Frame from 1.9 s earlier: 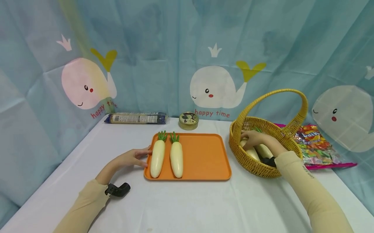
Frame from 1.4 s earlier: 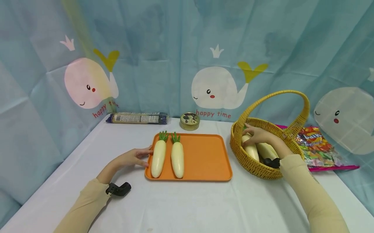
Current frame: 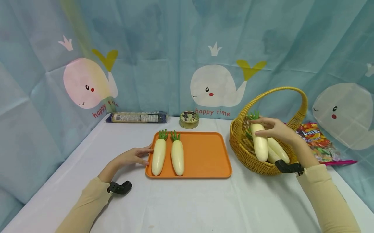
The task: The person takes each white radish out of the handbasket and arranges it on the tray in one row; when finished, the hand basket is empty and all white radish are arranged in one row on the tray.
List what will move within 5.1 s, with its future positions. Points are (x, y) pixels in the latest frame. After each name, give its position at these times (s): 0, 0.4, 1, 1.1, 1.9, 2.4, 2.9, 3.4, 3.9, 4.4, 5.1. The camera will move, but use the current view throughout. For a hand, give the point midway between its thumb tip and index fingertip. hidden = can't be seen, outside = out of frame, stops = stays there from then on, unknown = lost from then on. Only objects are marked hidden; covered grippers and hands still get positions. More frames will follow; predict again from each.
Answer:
white radish with green leaves: (259, 141) (262, 150) (261, 169) (259, 170) (216, 157) (200, 153) (196, 154) (197, 155) (197, 157) stops
right hand: (251, 128) (254, 137) (251, 157) (248, 158) (205, 145) (189, 141) (185, 143) (186, 144) (186, 147) stops

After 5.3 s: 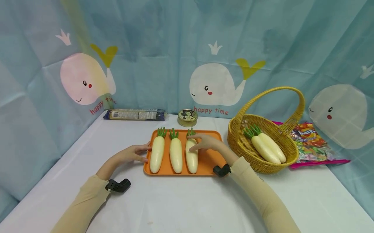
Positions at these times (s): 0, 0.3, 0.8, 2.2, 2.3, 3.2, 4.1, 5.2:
white radish with green leaves: (265, 150) (265, 150) (265, 150) (265, 150) (265, 150) (265, 150) (264, 149) (256, 145)
right hand: (185, 144) (190, 144) (206, 142) (252, 125) (252, 123) (246, 123) (247, 139) (244, 138)

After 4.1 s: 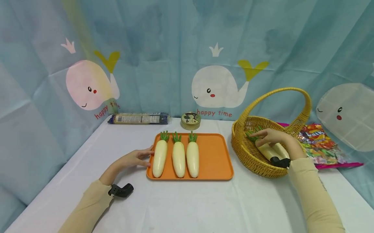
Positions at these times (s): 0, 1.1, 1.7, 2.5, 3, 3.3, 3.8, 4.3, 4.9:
white radish with green leaves: (268, 151) (260, 148) (258, 147) (261, 135) (267, 141) (270, 154) (261, 177) (232, 163) (210, 156)
right hand: (251, 141) (248, 141) (247, 143) (254, 130) (260, 135) (263, 147) (251, 170) (222, 157) (200, 151)

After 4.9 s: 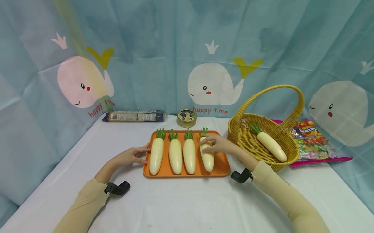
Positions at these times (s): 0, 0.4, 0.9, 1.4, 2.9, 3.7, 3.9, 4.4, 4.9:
white radish with green leaves: (207, 153) (203, 155) stops
right hand: (197, 149) (193, 150) (191, 145) (191, 143) (261, 117) (254, 125) (254, 129) (255, 136) (257, 136)

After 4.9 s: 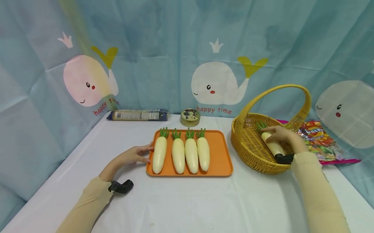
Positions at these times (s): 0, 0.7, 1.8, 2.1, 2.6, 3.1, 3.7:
white radish with green leaves: (273, 144) (264, 133) (272, 155) (275, 166) (262, 178) (229, 164) (218, 156)
right hand: (261, 136) (256, 121) (263, 139) (265, 147) (247, 161) (216, 151) (208, 142)

